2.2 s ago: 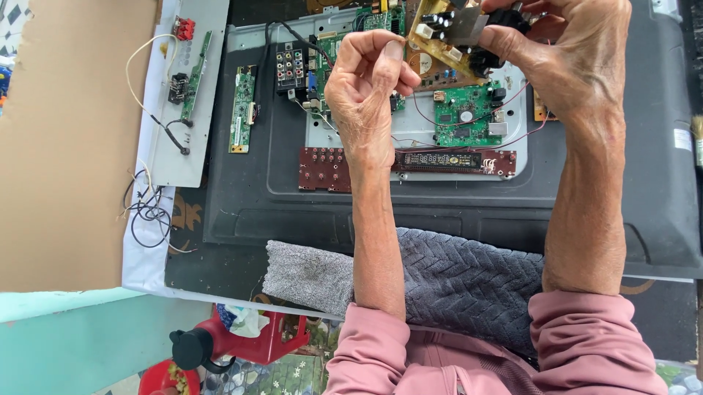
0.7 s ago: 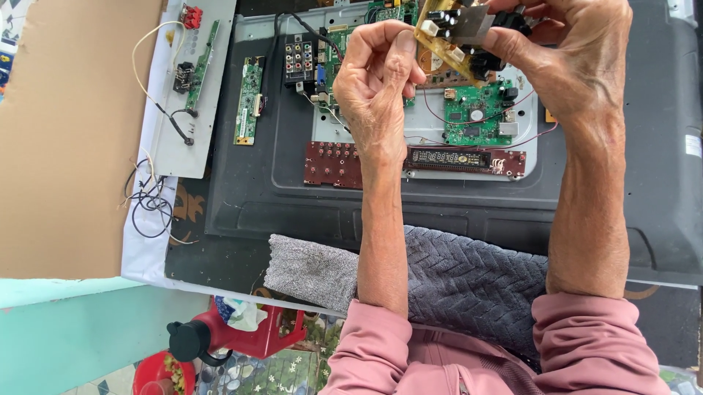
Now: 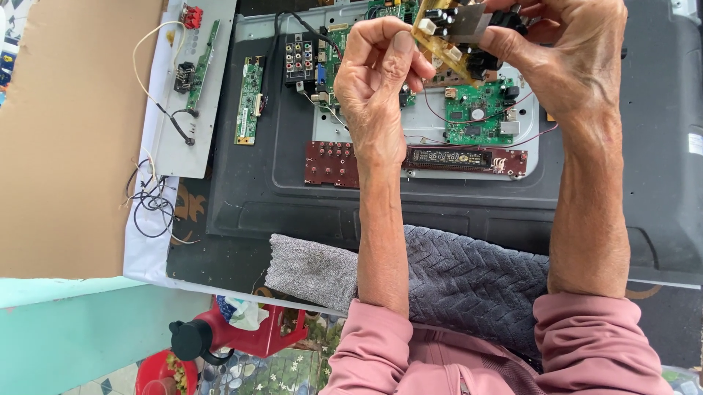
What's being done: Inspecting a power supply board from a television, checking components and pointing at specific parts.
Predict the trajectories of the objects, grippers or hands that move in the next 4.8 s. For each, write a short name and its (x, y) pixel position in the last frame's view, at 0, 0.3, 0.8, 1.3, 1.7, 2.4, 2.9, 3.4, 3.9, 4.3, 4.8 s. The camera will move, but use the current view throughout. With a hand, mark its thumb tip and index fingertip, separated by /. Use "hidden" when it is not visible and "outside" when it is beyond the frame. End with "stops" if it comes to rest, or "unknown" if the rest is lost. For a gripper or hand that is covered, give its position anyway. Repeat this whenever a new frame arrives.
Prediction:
yellow power supply board with heatsink: (472, 27) (466, 29) (463, 28) (461, 31) (460, 32) stops
left hand: (406, 41)/(409, 37) (400, 40)/(402, 35) (392, 39)/(399, 37) (396, 43)/(400, 37) (398, 46)/(398, 35) (411, 46)/(400, 31) (410, 44)/(406, 32) (391, 40)/(393, 40) (391, 46)/(381, 13) (393, 48)/(383, 21) (402, 51)/(400, 32)
right hand: (471, 22)/(486, 8) (471, 26)/(482, 9) (469, 24)/(481, 13) (470, 30)/(479, 15) (467, 32)/(484, 15) (475, 30)/(487, 13) (476, 31)/(497, 12) (474, 33)/(505, 15) (475, 28)/(488, 15) stops

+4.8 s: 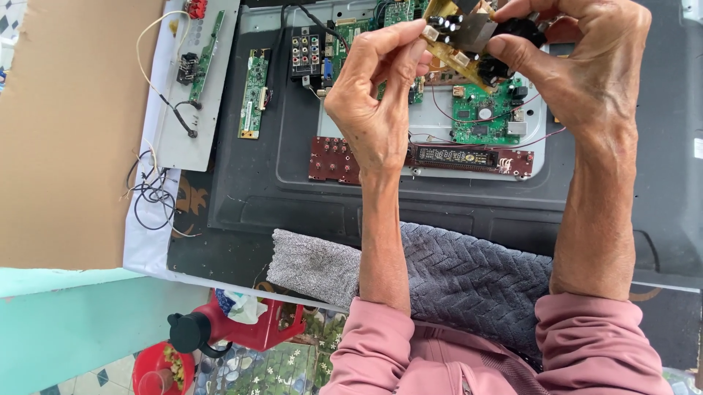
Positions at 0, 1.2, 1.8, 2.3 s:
right hand: (491, 31)/(504, 16) (509, 22)/(530, 11) (514, 29)/(521, 19) (504, 33)/(512, 19)

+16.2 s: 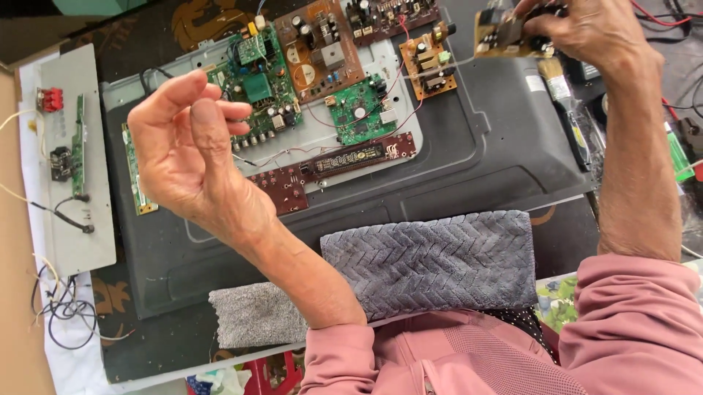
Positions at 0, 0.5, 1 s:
yellow power supply board with heatsink: (511, 33) (498, 52) hidden
left hand: (204, 100)/(197, 86) (217, 102)/(211, 92) (220, 93)/(213, 82)
right hand: (530, 24)/(520, 14) (520, 38)/(500, 40) unknown

